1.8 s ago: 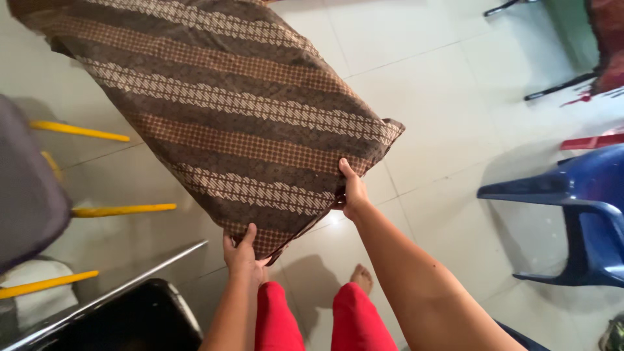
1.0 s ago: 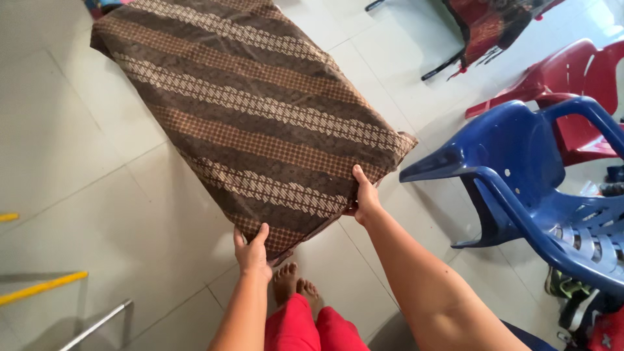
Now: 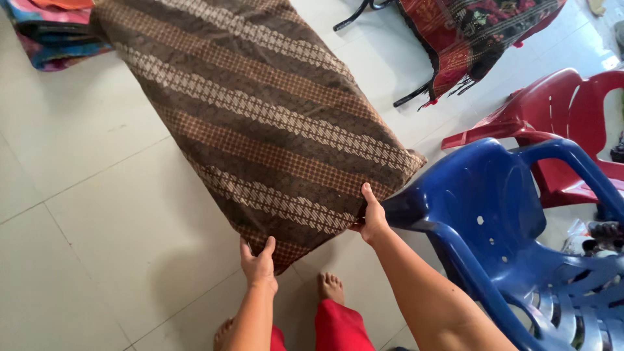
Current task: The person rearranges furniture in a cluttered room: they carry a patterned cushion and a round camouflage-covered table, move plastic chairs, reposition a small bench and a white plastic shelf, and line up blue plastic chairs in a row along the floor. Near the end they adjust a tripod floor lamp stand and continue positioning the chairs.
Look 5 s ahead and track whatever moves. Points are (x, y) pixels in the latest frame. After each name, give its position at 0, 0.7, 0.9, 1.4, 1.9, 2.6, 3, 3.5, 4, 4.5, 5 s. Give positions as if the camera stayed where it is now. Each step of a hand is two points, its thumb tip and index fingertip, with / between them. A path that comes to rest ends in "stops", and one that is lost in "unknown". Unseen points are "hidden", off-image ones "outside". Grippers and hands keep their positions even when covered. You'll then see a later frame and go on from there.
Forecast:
low table covered with brown striped batik cloth: (263, 117) (272, 112) (283, 108) (348, 86) stops
left hand: (273, 236)/(242, 231) (254, 229)/(225, 235) (215, 237)/(205, 236) (66, 275)/(83, 251) outside outside outside outside outside outside outside
right hand: (365, 184)/(354, 194) (379, 194)/(388, 213) (378, 193)/(385, 208) (325, 190)/(317, 196) (224, 164)/(230, 171) outside/(103, 28) outside outside outside outside outside

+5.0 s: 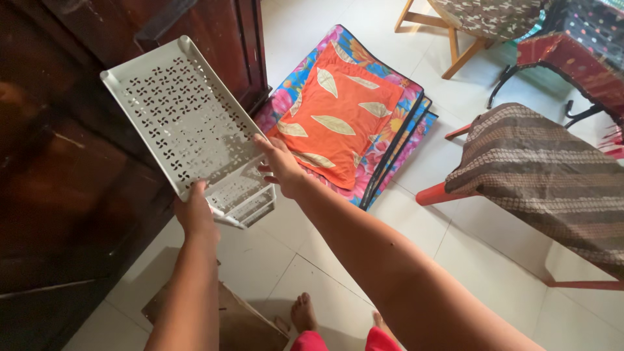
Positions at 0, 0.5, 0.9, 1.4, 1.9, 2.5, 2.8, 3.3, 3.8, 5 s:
white plastic tiered shelf: (190, 132) (219, 156) (257, 186) (303, 217) (363, 239) (389, 191) (385, 165) (387, 144) (369, 142) (369, 142)
left hand: (201, 180)/(190, 177) (182, 192)/(180, 205) (190, 172)/(159, 178) (269, 201)/(249, 200) (348, 213)/(340, 214) (404, 199)/(403, 175) (388, 159)/(395, 148) (389, 148)/(391, 115) (450, 203)/(464, 168) outside
right hand: (258, 137)/(261, 142) (296, 166)/(294, 166) (337, 197)/(332, 196) (401, 244)/(395, 238) (480, 293)/(471, 284) (453, 259)/(447, 262) (428, 219)/(424, 225) (422, 194)/(415, 202) (460, 279)/(442, 273) outside

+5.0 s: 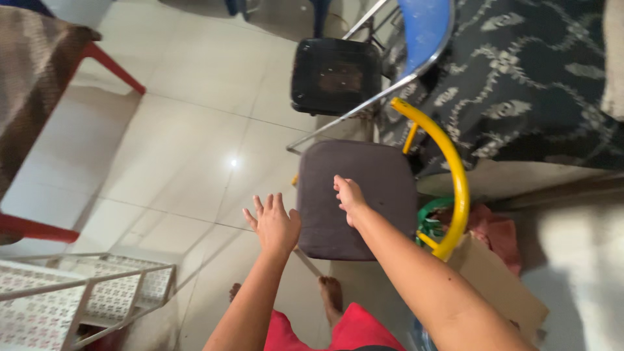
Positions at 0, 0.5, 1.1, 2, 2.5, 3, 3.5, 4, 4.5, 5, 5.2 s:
yellow-framed chair with gray seat: (357, 200) (344, 183) (343, 186) (271, 189) (212, 221) (185, 208) (153, 238) (136, 248) (131, 257) stops
left hand: (291, 213)/(276, 195) (372, 213)/(359, 197) (390, 223)/(373, 220) (332, 267)/(324, 260) (295, 282)/(280, 277) (225, 288)/(221, 279) (187, 331)/(187, 315) (199, 304)/(184, 288) (214, 238)/(180, 227) (249, 194)/(227, 180) (279, 179)/(263, 169)
right hand: (336, 178)/(334, 184) (424, 179)/(443, 173) (428, 209)/(446, 210) (341, 212)/(356, 207) (285, 224)/(302, 214) (260, 210)/(276, 198) (226, 246)/(245, 232) (220, 227)/(229, 204) (267, 205)/(269, 200) (302, 183)/(303, 178) (332, 165)/(334, 161)

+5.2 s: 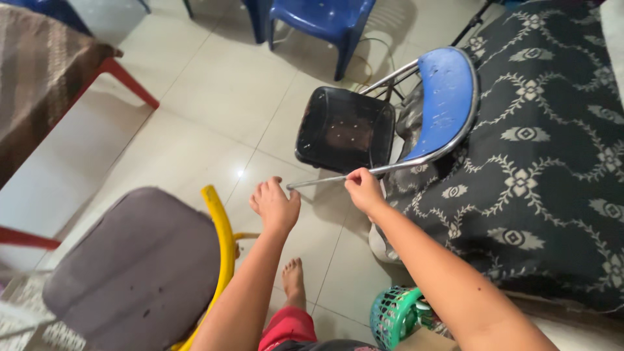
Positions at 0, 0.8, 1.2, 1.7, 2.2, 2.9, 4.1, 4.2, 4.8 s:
folding chair with black seat and blue backrest: (346, 131) (347, 123) (336, 119) (337, 117) (329, 121) (296, 120) (196, 130) (193, 132) (180, 137)
left hand: (294, 191)/(279, 180) (377, 175)/(367, 172) (390, 178)/(375, 164) (387, 183)/(366, 168) (356, 192)/(347, 177) (309, 193)/(300, 178) (213, 204)/(209, 188) (211, 205)/(207, 189) (205, 246)/(174, 243)
right hand: (348, 184)/(349, 180) (428, 130)/(455, 120) (409, 124)/(436, 114) (413, 127)/(442, 119) (408, 131)/(427, 131) (367, 138)/(384, 137) (276, 134)/(298, 131) (273, 134)/(296, 130) (218, 192)/(215, 172)

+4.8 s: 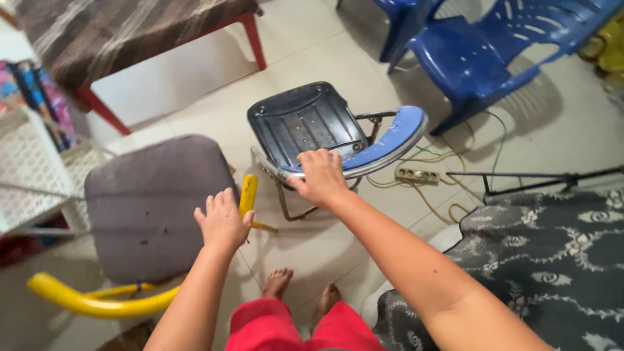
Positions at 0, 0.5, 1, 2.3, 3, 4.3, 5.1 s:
yellow-framed chair with gray seat: (158, 210) (137, 221) (109, 218) (101, 193) (101, 193) (101, 193) hidden
folding chair with black seat and blue backrest: (307, 127) (311, 134) (301, 134) (358, 11) stops
left hand: (251, 213)/(229, 192) (243, 248)/(223, 250) (234, 247)/(215, 252) (220, 171)/(199, 159) (292, 140)/(284, 139) (394, 79)/(384, 86) (424, 19)/(418, 33)
right hand: (294, 180)/(303, 161) (301, 183)/(300, 173) (292, 183)/(288, 177) (260, 152)/(274, 134) (324, 135)/(328, 128) (423, 87)/(426, 85) (447, 41)/(450, 40)

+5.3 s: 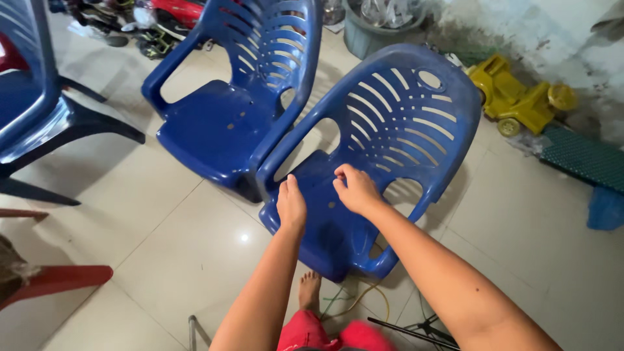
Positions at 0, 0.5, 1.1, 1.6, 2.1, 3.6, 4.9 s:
blue plastic armchair: (346, 190) (346, 190) (346, 190) (346, 190) (346, 190) (361, 211) outside
left hand: (289, 177)/(292, 179) (280, 151)/(291, 157) (290, 160)/(299, 159) (300, 149)/(302, 150) (367, 101)/(343, 98) (390, 137)/(361, 158) (410, 318)/(387, 311)
right hand: (336, 180)/(338, 172) (334, 150)/(333, 150) (337, 125)/(334, 125) (344, 119)/(341, 118) (376, 102)/(373, 73) (381, 119)/(361, 133) (365, 254)/(354, 263)

